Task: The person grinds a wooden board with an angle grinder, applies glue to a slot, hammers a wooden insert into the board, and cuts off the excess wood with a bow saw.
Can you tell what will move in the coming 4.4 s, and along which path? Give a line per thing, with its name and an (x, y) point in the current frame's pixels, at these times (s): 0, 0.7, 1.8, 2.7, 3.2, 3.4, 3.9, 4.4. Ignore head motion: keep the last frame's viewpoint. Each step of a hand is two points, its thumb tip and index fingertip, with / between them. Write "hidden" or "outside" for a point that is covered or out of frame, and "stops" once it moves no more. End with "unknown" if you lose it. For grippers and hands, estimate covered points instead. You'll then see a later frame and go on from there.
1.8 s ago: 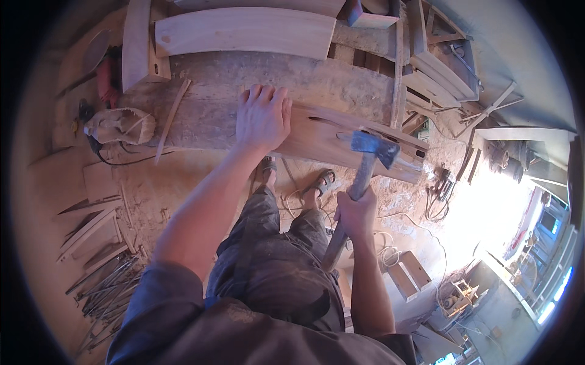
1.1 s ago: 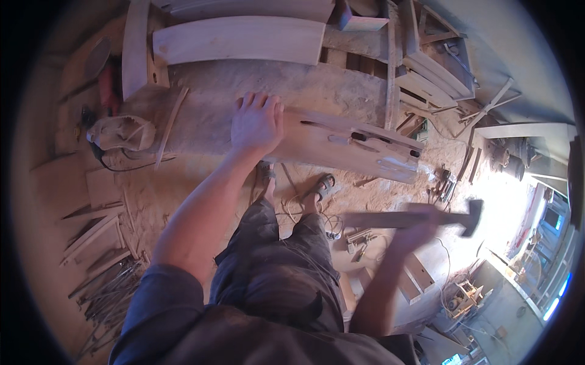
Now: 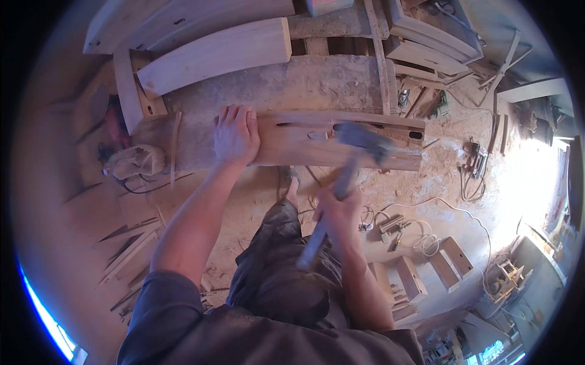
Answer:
axe-like hammer with wooden handle: (345, 181) (362, 193) (365, 185) (436, 188) (438, 156) (442, 138) (319, 194) (232, 169)
thick wooden board with slots: (320, 139) (320, 139) (320, 139) (324, 138) (318, 133) (331, 128) (303, 123) (303, 123)
short thin wooden strip: (174, 148) (174, 148) (174, 148) (174, 148) (174, 148) (174, 148) (173, 143) (169, 159)
left hand: (251, 115)/(248, 112) (240, 117)/(240, 113) (251, 116)/(249, 114) (240, 136)/(236, 129) (237, 155)/(238, 147) (212, 146)/(205, 141) (183, 148)/(181, 146) (201, 148)/(193, 151)
right hand: (318, 189)/(324, 193) (350, 200)/(356, 198) (334, 185)/(339, 190) (420, 176)/(430, 165) (430, 130)/(428, 130) (432, 121)/(433, 114) (306, 208)/(310, 197) (215, 175)/(223, 164)

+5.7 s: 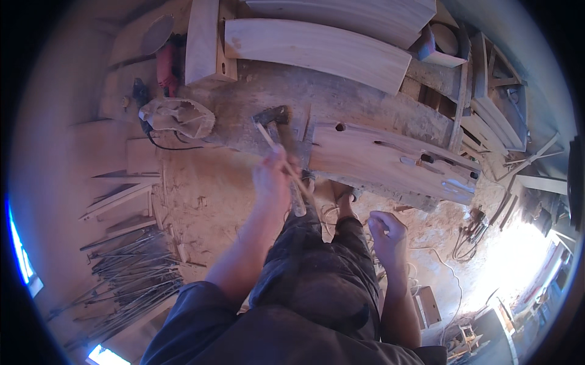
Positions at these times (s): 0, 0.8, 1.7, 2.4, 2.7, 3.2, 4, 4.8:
axe-like hammer with wooden handle: (285, 160) (285, 160) (298, 156) (260, 148) stops
short thin wooden strip: (284, 162) (237, 115) stops
left hand: (278, 147)/(285, 151) (249, 105)/(248, 110) (256, 192)/(250, 178) (251, 270)/(251, 265) (235, 278)/(237, 275) (224, 294)/(226, 292) (223, 302)/(219, 295) (219, 292)/(217, 287)
right hand: (372, 220)/(373, 213) (296, 175)/(301, 154) (306, 184)/(311, 184) (350, 233)/(353, 236) (341, 273)/(346, 277) (254, 293)/(257, 287) (274, 269)/(274, 269) (256, 263)/(256, 261)

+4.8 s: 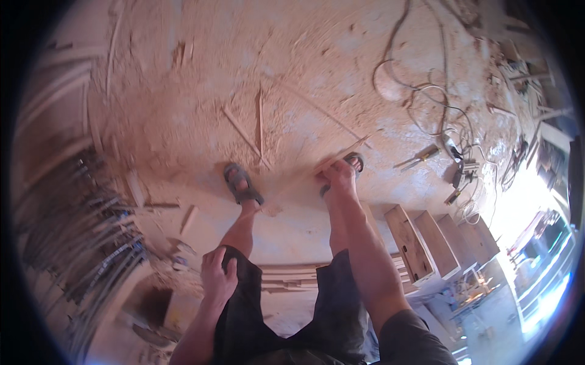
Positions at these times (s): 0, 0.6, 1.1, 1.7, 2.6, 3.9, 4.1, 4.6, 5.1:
long thin wooden strip: (346, 152) (504, 261) hidden hidden hidden hidden hidden hidden hidden
left hand: (235, 261)/(225, 247) (501, 300)/(518, 273) unknown
right hand: (324, 164)/(321, 163) (544, 228)/(540, 225) unknown

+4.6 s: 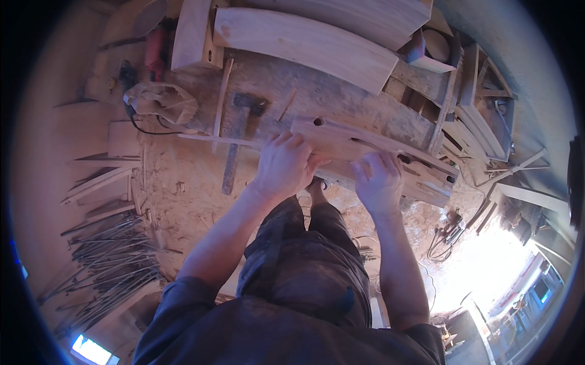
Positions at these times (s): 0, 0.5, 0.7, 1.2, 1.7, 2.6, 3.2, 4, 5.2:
long thin wooden strip: (277, 148) (285, 143) (295, 128) (296, 114) (292, 121) (317, 198) (344, 229) (375, 194) (374, 194)
wooden bow saw: hidden hidden hidden hidden hidden hidden (452, 176) (452, 176) (439, 206)
left hand: (321, 159)/(310, 157) (333, 159)/(325, 156) (337, 146)/(330, 142) (337, 131)/(329, 127) (342, 138)/(332, 131) (331, 190)/(316, 207) (351, 226)/(341, 239) (382, 201)/(386, 194) (374, 203)/(383, 193)
right hand: (356, 165)/(365, 160) (378, 171)/(381, 163) (387, 161)/(392, 154) (387, 151)/(390, 148) (385, 150)/(390, 148) (384, 192)/(385, 182) (397, 209)/(398, 209) (420, 199)/(416, 197) (410, 221)/(410, 225)

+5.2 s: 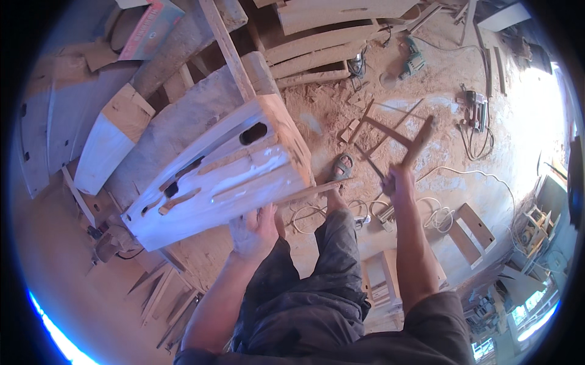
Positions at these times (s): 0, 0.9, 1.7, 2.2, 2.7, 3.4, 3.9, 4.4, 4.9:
long thin wooden strip: (261, 205) (238, 212) (244, 208) (246, 211) (244, 214) (249, 208) (246, 209) (243, 209) (248, 209)
wooden bow saw: (388, 133) (421, 271) (394, 231) (393, 227) (393, 238) (396, 232) (398, 243) (398, 279) (388, 289)
left hand: (274, 212)/(272, 194) (321, 181)/(318, 182) (316, 184)/(313, 182) (316, 186)/(313, 184) (318, 186)/(315, 183) (320, 189)/(315, 183) (320, 190)/(317, 185) (322, 186)/(319, 181) (328, 185)/(324, 179)
right hand: (389, 165)/(393, 170) (357, 330)/(360, 324) (340, 312)/(347, 310) (341, 309)/(344, 313) (342, 319)/(344, 322) (347, 314)/(349, 323) (348, 306)/(350, 321) (345, 301)/(347, 314) (343, 298)/(343, 307)

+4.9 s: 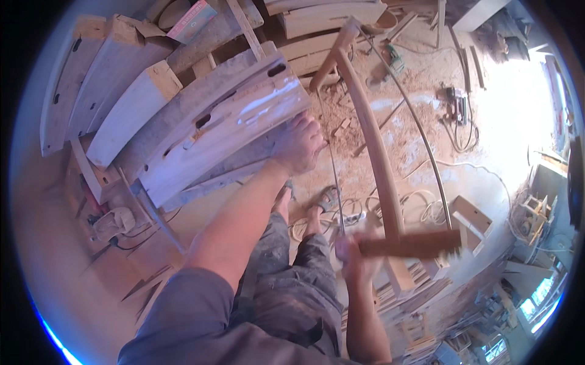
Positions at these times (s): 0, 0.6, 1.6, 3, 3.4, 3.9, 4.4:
long thin wooden strip: (256, 166) (252, 165) (142, 191) (262, 157) stops
wooden bow saw: (377, 141) (361, 150) (348, 214) (356, 211) (391, 168) (417, 140) (420, 138)
left hand: (323, 143)/(319, 138) (320, 145)/(316, 141) (165, 167)/(161, 161) (314, 147)/(319, 133) (314, 140)/(320, 129) (318, 142)/(321, 135) (315, 139)/(319, 130)
right hand: (347, 239)/(349, 250) (357, 199)/(360, 206) (358, 255)/(363, 258) (354, 256)/(358, 261) (371, 250)/(377, 255) (387, 264)/(395, 264) (384, 269)/(394, 267)

